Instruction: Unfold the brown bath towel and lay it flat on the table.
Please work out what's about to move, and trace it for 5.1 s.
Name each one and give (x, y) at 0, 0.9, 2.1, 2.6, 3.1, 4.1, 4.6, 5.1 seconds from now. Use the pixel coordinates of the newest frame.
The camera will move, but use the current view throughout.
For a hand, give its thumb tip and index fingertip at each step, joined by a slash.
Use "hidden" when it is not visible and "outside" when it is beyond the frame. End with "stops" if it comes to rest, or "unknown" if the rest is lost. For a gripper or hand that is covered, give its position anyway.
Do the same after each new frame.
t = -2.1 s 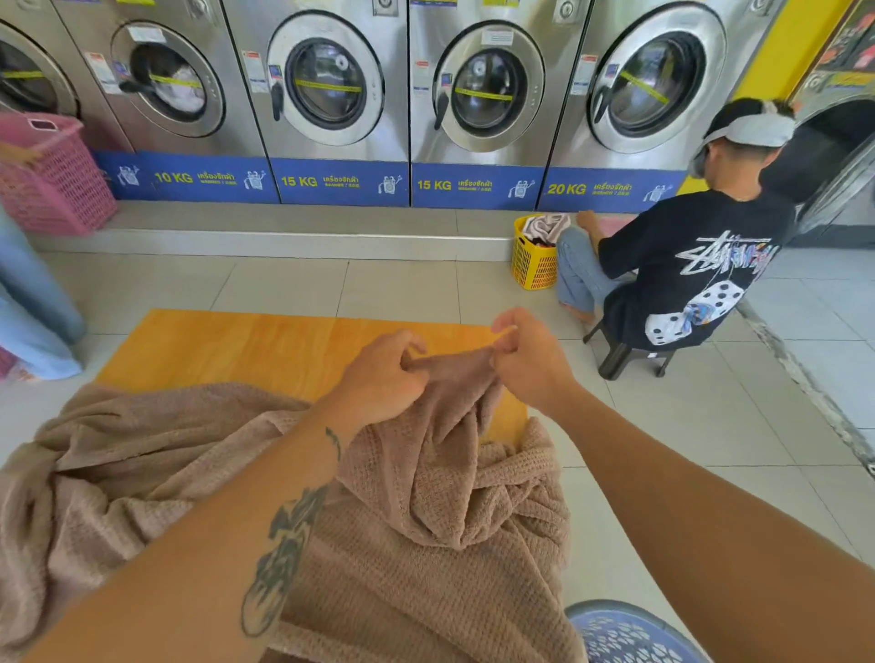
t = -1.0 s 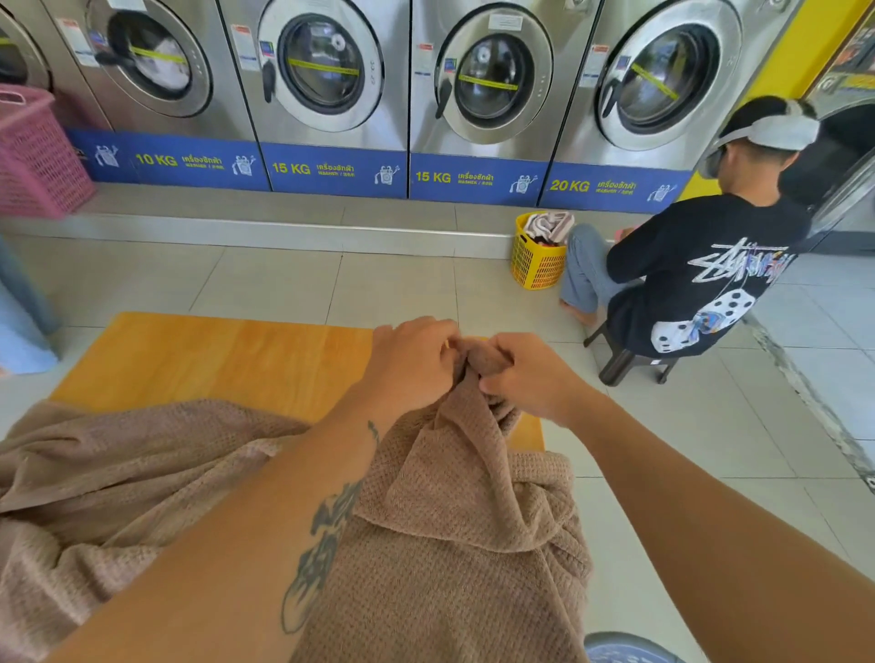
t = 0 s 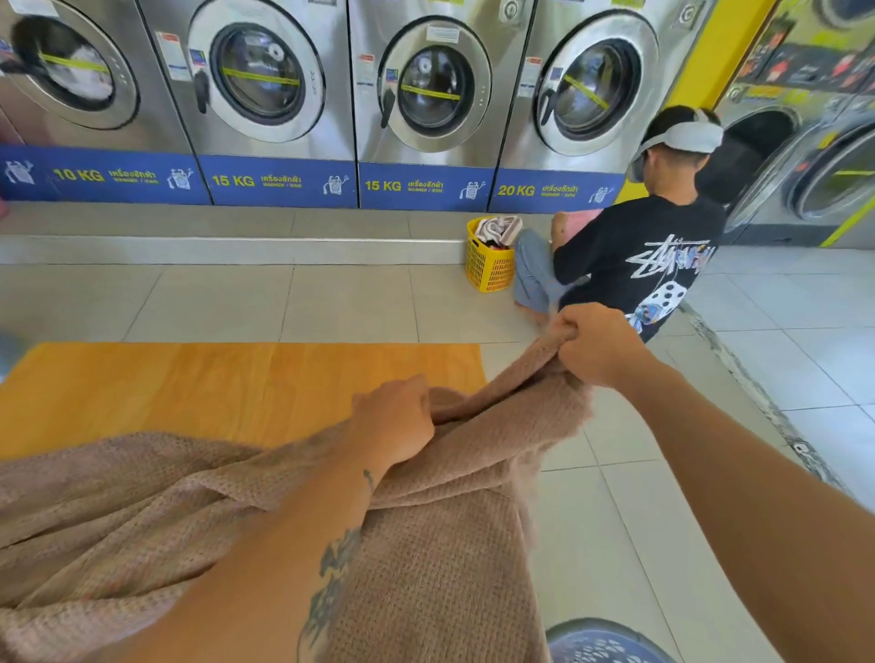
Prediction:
brown bath towel: (280, 485) (235, 508) outside outside outside outside outside outside
left hand: (426, 402)/(433, 408) (391, 392)/(386, 364) outside outside outside outside outside outside/(5, 315)
right hand: (575, 346)/(559, 345) (525, 420)/(519, 398) unknown

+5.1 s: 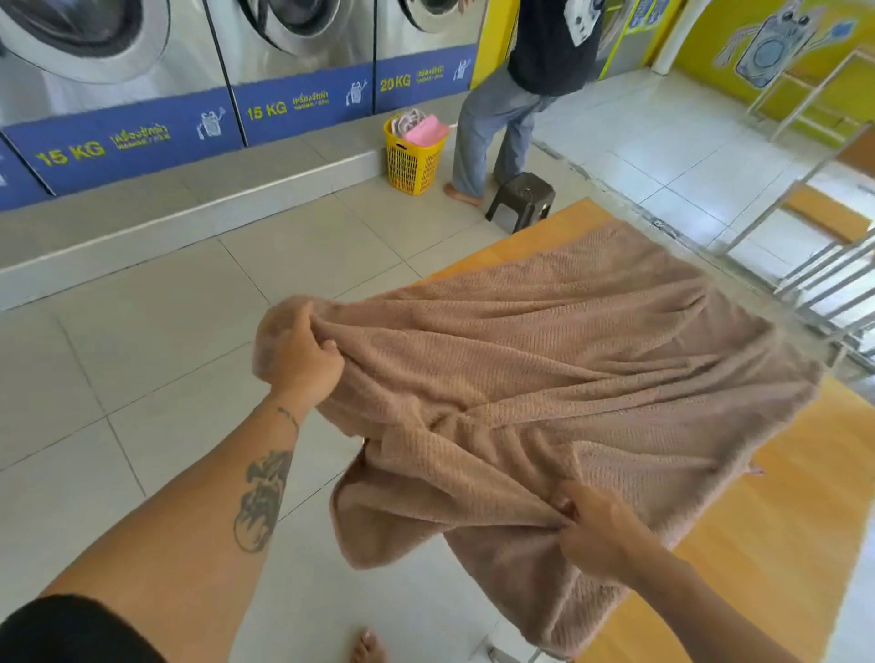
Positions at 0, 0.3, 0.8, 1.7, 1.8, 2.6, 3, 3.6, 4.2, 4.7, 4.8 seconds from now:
brown bath towel: (547, 396) (561, 408) (650, 441) (713, 505) (713, 501) (737, 444) (708, 383) (810, 378) (789, 364) (599, 323) (590, 308)
left hand: (324, 341)/(314, 308) (386, 412)/(403, 396) (604, 649)/(577, 610) (729, 641)/(741, 638) (770, 618)/(776, 616) (845, 457)/(834, 451) (857, 422)/(838, 404) (865, 412)/(873, 412) (801, 305)/(804, 298) (619, 255)/(608, 246) (612, 246)/(609, 245)
right hand: (570, 526)/(552, 513) (548, 528)/(539, 499) (643, 626)/(609, 587) (818, 643)/(761, 597) (848, 604)/(789, 561) outside/(842, 410) outside/(847, 367) (874, 390)/outside (810, 297)/(791, 298) (661, 253)/(657, 254) (649, 243)/(654, 245)

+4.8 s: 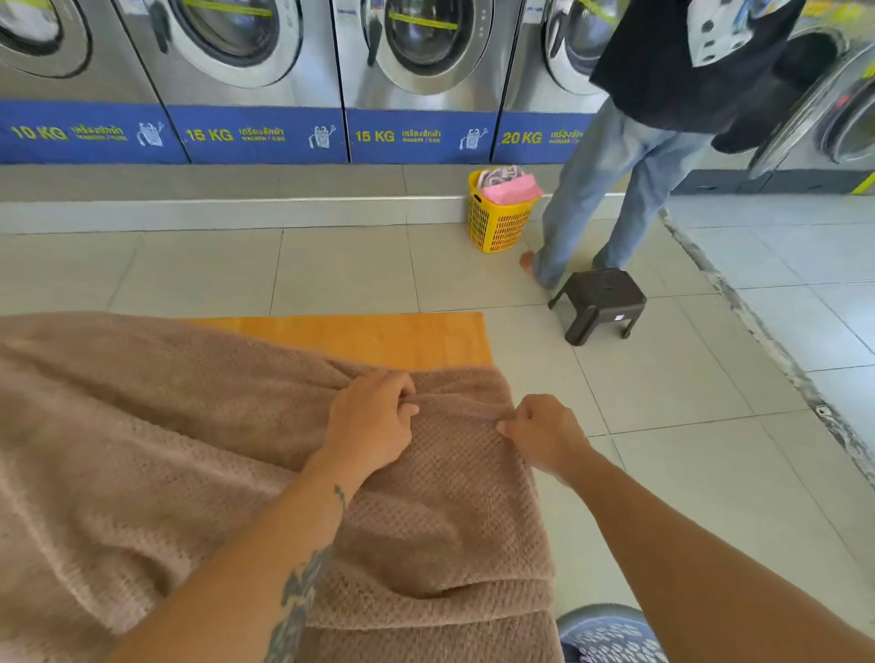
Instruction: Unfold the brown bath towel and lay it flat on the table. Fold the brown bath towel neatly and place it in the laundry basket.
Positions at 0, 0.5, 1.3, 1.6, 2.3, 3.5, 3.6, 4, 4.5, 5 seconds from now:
brown bath towel: (253, 472) (235, 464) outside outside outside outside outside hidden outside hidden
left hand: (415, 397)/(414, 394) (394, 360)/(400, 339) outside outside outside outside outside unknown
right hand: (504, 425)/(514, 432) (480, 394)/(492, 361) outside outside outside outside outside unknown

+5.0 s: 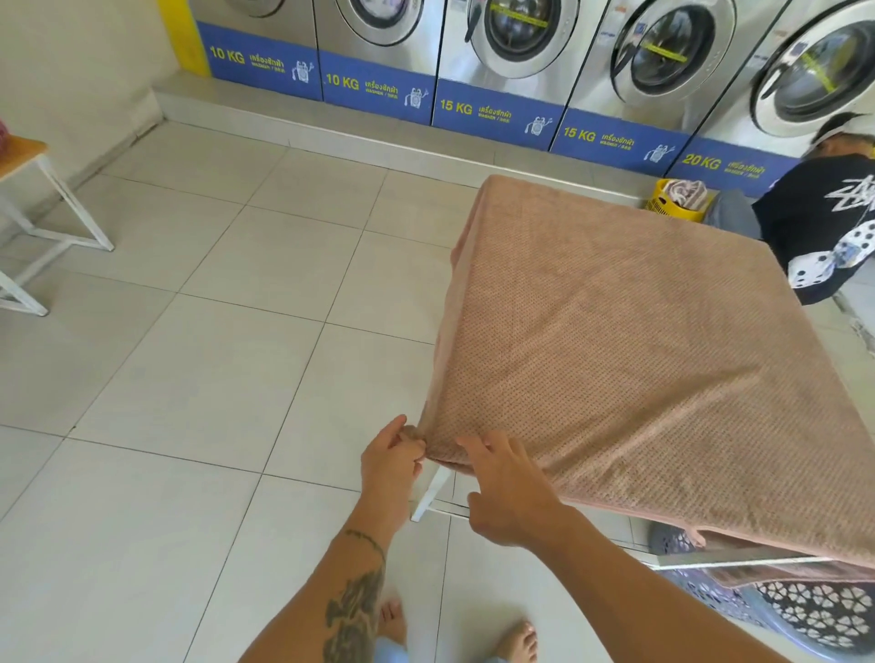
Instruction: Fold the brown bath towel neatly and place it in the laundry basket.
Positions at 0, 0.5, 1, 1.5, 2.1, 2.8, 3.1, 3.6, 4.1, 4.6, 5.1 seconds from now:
brown bath towel: (629, 349) (616, 355) (622, 352) (615, 351) (635, 341) (600, 337) (593, 315) (592, 321) (598, 311) (618, 299) (573, 266)
left hand: (420, 453)/(419, 420) (397, 407)/(393, 391) (356, 461)/(356, 435) (330, 457)/(328, 431) (454, 395)/(448, 399) (371, 423)/(374, 430) (443, 335)/(443, 343) (445, 315)/(442, 325) (440, 300)/(445, 306) (455, 229)/(468, 234) (494, 194)/(486, 200)
right hand: (474, 494)/(460, 435) (440, 427)/(442, 437) (529, 494)/(515, 434) (516, 488)/(494, 428) (545, 480)/(535, 418) (498, 427)/(498, 390) (472, 428)/(492, 390) (521, 467)/(513, 454) (497, 385)/(501, 352) (508, 293)/(510, 276) (483, 237)/(498, 236)

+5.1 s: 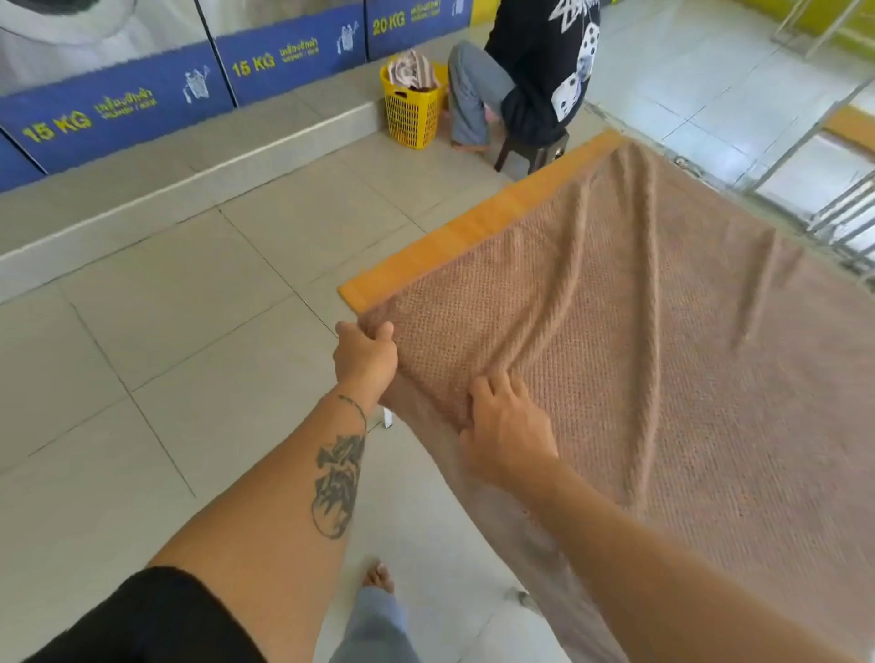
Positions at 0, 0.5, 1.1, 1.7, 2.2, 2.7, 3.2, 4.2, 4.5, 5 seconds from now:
brown bath towel: (629, 383) (578, 346) (651, 381) (793, 490) (771, 497) (747, 509) outside outside outside outside
left hand: (380, 324)/(371, 335) (279, 336)/(278, 346) (467, 430)/(452, 428) (644, 659)/outside outside outside outside outside outside outside
right hand: (466, 425)/(471, 398) (390, 421)/(375, 409) (589, 510)/(553, 463) outside outside outside outside outside outside outside

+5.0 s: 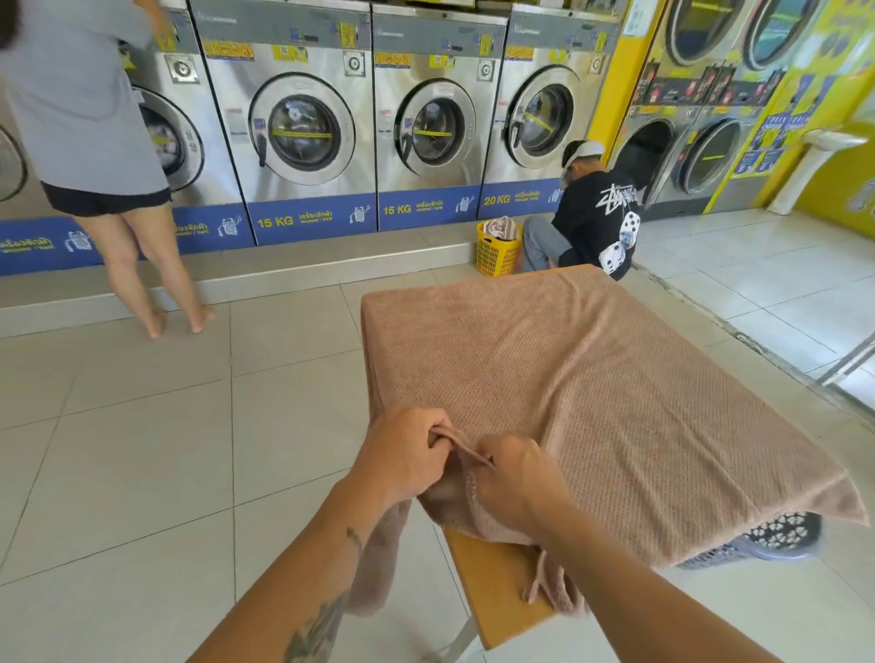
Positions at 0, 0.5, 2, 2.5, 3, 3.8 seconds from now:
brown bath towel: (574, 403) (608, 397) (512, 327) (471, 337) (495, 347) (633, 385)
left hand: (447, 438)/(449, 445) (461, 395)/(472, 398) (403, 263)/(400, 267) (372, 335)/(374, 340) (332, 253)/(340, 252) (602, 229)/(604, 234)
right hand: (478, 455)/(484, 467) (577, 444)/(565, 426) (418, 298)/(423, 278) (442, 229)/(446, 242) (560, 282)/(546, 280) (770, 347)/(762, 357)

